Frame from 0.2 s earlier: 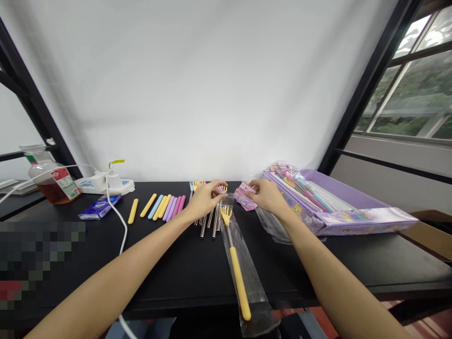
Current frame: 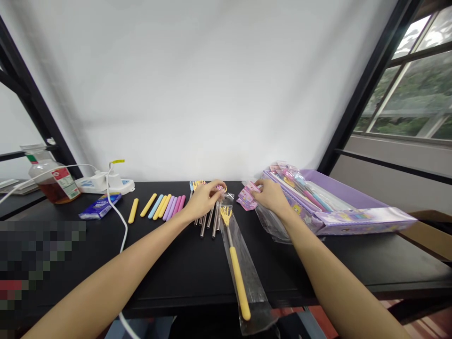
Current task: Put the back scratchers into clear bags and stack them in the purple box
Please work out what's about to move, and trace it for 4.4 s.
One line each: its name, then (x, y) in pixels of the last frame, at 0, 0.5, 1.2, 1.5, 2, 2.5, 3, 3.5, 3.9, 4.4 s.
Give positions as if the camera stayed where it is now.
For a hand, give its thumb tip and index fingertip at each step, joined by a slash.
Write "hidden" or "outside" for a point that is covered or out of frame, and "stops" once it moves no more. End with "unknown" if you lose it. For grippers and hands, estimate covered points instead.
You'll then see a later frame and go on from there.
yellow back scratcher in a clear bag: (234, 260) (236, 262) (236, 264) (236, 265) (237, 266) (237, 266) (238, 270) (238, 266) (237, 263) (235, 246)
pink label card: (249, 189) (248, 190) (231, 190) (229, 191) (228, 193) (228, 196) (229, 198) (226, 201) (226, 199) (220, 180)
left hand: (224, 192)/(228, 191) (222, 203)/(228, 198) (227, 187)/(224, 194) (227, 186)/(225, 191) (228, 186)/(225, 190) (228, 186)/(225, 191) (229, 186)/(226, 192) (227, 184)/(225, 192) (230, 202)/(226, 199) (230, 190)/(222, 176)
right hand: (254, 192)/(252, 188) (250, 191)/(252, 196) (236, 191)/(229, 190) (236, 191)/(231, 192) (236, 191)/(226, 191) (238, 192)/(228, 193) (236, 194)/(225, 194) (233, 195)/(227, 194) (231, 202)/(233, 203) (231, 188)/(234, 193)

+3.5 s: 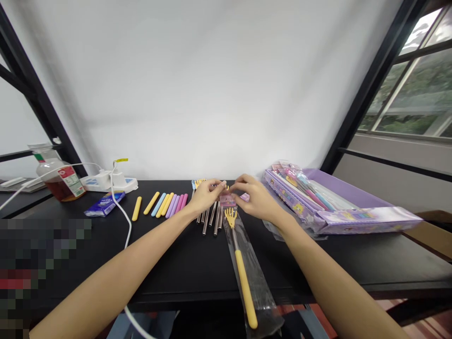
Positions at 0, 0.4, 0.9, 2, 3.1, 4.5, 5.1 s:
yellow back scratcher in a clear bag: (240, 264) (239, 261) (237, 244) (235, 187) (237, 186) (237, 190) (303, 186)
pink label card: (228, 200) (228, 197) (222, 179) (239, 144) (244, 139) (214, 140) (279, 165)
left hand: (229, 183)/(227, 191) (232, 200)/(229, 197) (233, 189)/(224, 174) (244, 174)/(244, 175) (246, 172)/(242, 184) (236, 164)/(231, 166) (293, 201)/(294, 197)
right hand: (235, 194)/(229, 193) (233, 201)/(236, 202) (234, 186)/(237, 191) (233, 187)/(231, 189) (235, 184)/(233, 190) (237, 202)/(236, 206) (308, 195)/(310, 180)

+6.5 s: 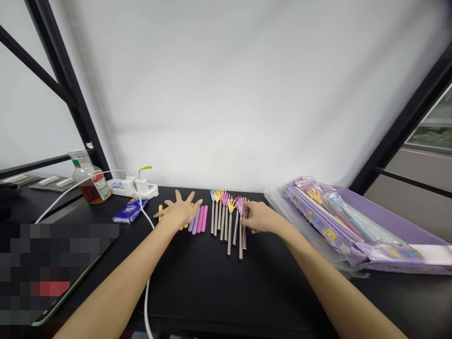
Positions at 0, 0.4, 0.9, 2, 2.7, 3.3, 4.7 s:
telescopic metal scratcher with yellow claw: (244, 226) (244, 223) (241, 223) (268, 200) (282, 195) (277, 196) (276, 203)
yellow handle grip: (160, 213) hidden hidden (212, 199) (222, 204) (225, 204) (229, 206)
left hand: (200, 197)/(192, 193) (203, 203)/(203, 199) (182, 211)/(189, 197) (215, 200)/(224, 187) (232, 209)/(235, 202) (233, 206)/(235, 198) (236, 209)/(239, 204)
right hand: (245, 222)/(244, 217) (247, 221)/(247, 215) (244, 223)/(245, 216) (259, 202)/(261, 199) (270, 176)/(262, 188) (269, 180)/(265, 193) (265, 189)/(268, 204)

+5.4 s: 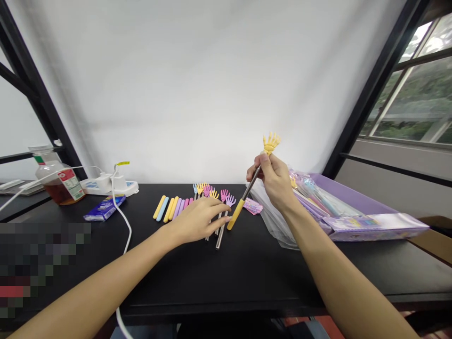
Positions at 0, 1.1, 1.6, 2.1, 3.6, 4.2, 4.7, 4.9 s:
telescopic metal scratcher with yellow claw: (259, 168) (242, 170) (251, 172) (267, 169) (269, 180) (230, 185) (246, 173) (254, 173)
yellow handle grip: (235, 215) (240, 211) (242, 210) (233, 195) (234, 194) (190, 189) (154, 185) (152, 188)
left hand: (230, 219)/(232, 212) (227, 218)/(225, 214) (227, 218)/(225, 215) (229, 203)/(229, 206) (231, 200)/(223, 205) (218, 195)/(214, 193) (194, 183)/(194, 183) (197, 183)/(195, 185)
right hand: (263, 150)/(257, 164) (243, 157)/(238, 171) (254, 161)/(248, 173) (281, 149)/(274, 169) (271, 157)/(278, 182) (226, 186)/(229, 187) (290, 154)/(282, 168) (297, 154)/(289, 165)

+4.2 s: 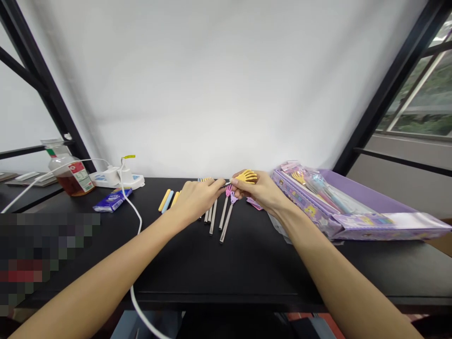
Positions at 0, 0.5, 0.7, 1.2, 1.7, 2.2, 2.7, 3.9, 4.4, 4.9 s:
telescopic metal scratcher with yellow claw: (234, 180) (252, 168) (260, 167) (252, 171) (263, 173) (255, 167) (247, 174) (243, 177) (261, 173) (243, 179)
yellow handle grip: (194, 183) (159, 179) (157, 181) (146, 187) (150, 176) (157, 177) (213, 177) hidden hidden hidden
left hand: (223, 190)/(218, 187) (199, 177)/(199, 177) (201, 177)/(199, 180) (214, 178)/(220, 175) (203, 176)/(204, 175) (210, 174)/(208, 172) (214, 177)/(209, 177) (218, 181)/(214, 183) (159, 172)/(163, 176) (219, 181)/(215, 184)
right hand: (231, 180)/(234, 181) (299, 148)/(290, 163) (306, 148)/(298, 160) (319, 149)/(303, 161) (365, 164)/(352, 166) (299, 149)/(294, 161) (265, 161)/(264, 172) (249, 166)/(249, 172) (362, 168)/(349, 170) (249, 169)/(249, 181)

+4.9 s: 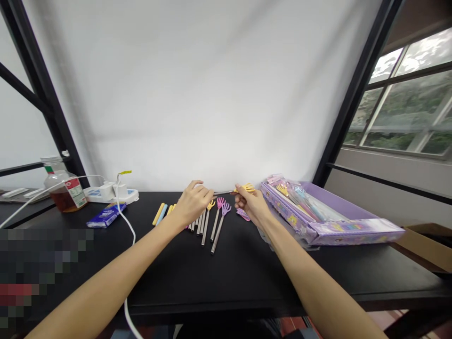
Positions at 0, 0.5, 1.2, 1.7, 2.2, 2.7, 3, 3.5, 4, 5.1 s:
telescopic metal scratcher with yellow claw: (232, 192) (224, 182) (232, 195) (232, 195) (230, 210) (228, 206) (226, 201) (225, 191) (223, 194) (234, 193)
clear plastic bag: hidden (269, 215) (271, 221) (265, 208) (267, 193) (264, 191) (266, 191) (263, 190) (261, 188) (252, 191)
left hand: (210, 194)/(207, 197) (210, 193)/(210, 195) (213, 202)/(216, 200) (214, 202)/(217, 203) (211, 211)/(201, 220) (209, 206)/(209, 206) (206, 203)/(209, 202) (206, 200)/(207, 198) (204, 201)/(205, 199) (213, 201)/(214, 201)
right hand: (237, 183)/(237, 194) (262, 179)/(260, 186) (260, 212)/(265, 202) (261, 179)/(262, 182) (269, 172)/(274, 174) (264, 175)/(268, 175) (264, 174)/(269, 175) (263, 175)/(269, 175) (267, 173)/(274, 175) (255, 179)/(251, 181)

